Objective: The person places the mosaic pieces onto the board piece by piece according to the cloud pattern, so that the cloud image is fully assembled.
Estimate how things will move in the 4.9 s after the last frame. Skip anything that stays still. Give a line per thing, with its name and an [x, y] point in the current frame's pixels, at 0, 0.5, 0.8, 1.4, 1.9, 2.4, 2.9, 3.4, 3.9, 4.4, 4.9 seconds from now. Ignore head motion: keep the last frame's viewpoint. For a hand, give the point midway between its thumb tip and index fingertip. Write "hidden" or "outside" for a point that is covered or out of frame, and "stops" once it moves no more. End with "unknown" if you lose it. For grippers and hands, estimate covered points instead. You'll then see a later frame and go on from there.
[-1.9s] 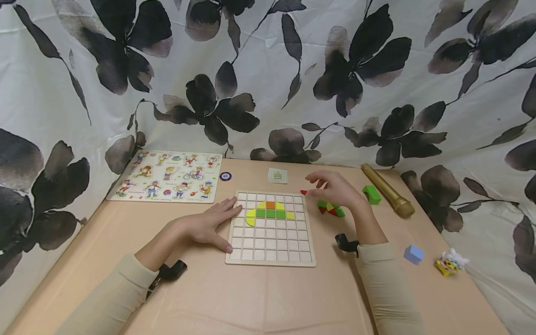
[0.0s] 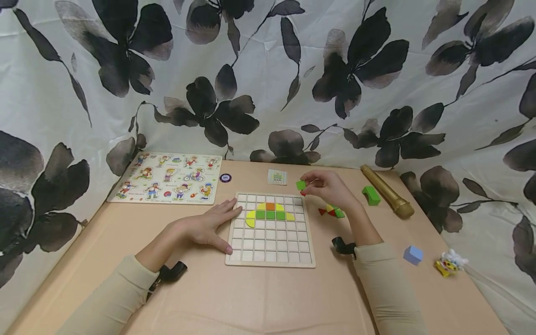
green square tile: [301, 185] [273, 200] [263, 218] [260, 223] stops
green square tile: [334, 206] [334, 206] [334, 206] [334, 206] [334, 206] [334, 206] [334, 206] [334, 206] [333, 203] [304, 195] [274, 213]
right hand: [301, 186] [274, 204] [263, 221] [260, 226] [266, 210] [304, 187] [328, 196] [333, 206] [334, 202] [304, 196] [275, 215]

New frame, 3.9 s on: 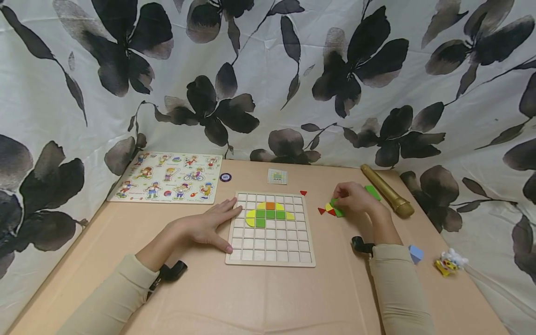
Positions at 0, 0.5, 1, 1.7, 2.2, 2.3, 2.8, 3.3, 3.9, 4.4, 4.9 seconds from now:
green square tile: [333, 202] [304, 194] [274, 212] [270, 223] stops
green square tile: [339, 213] [339, 213] [339, 213] [339, 213] [339, 213] [339, 213] [339, 213] [339, 213] [339, 213] [339, 212] [327, 197]
right hand: [334, 201] [304, 195] [275, 215] [269, 227] [270, 227] [270, 227] [295, 195] [330, 200] [328, 209] [338, 215] [326, 195]

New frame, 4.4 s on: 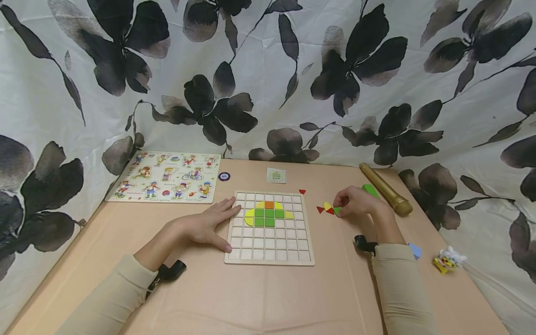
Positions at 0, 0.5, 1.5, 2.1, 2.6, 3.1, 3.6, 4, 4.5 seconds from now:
green square tile: [338, 210] [325, 195] [281, 220] stops
yellow quarter-circle tile: [327, 206] [327, 206] [327, 206] [327, 206] [327, 206] [327, 205] [324, 200] [311, 196] [291, 219]
right hand: [336, 213] [324, 194] [280, 224] [281, 221] [314, 194] [326, 206] [324, 202] [308, 199] [289, 221]

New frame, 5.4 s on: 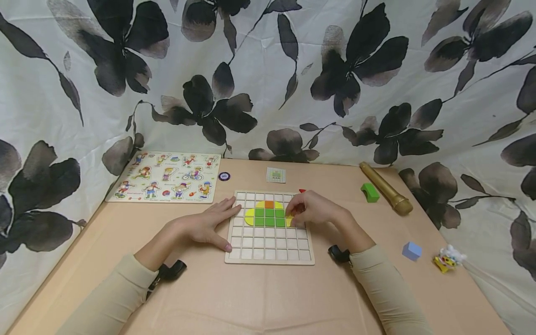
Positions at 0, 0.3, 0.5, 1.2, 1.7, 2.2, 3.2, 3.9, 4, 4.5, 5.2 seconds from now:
red triangle tile: [320, 209] [320, 209] [320, 209] [319, 206] [289, 200] [260, 230] stops
right hand: [288, 219] [302, 194] [316, 193] [316, 209] [287, 205] [259, 234] [279, 201] [330, 208] [330, 209] [329, 212] [326, 215]

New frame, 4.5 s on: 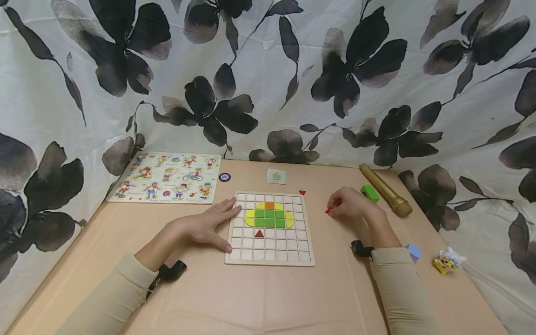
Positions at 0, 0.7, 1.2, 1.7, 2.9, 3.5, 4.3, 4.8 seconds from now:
red triangle tile: [327, 211] [325, 214] [294, 210] [270, 233] stops
right hand: [329, 213] [326, 216] [293, 213] [270, 236] [268, 238] [271, 227] [300, 193] [307, 199]

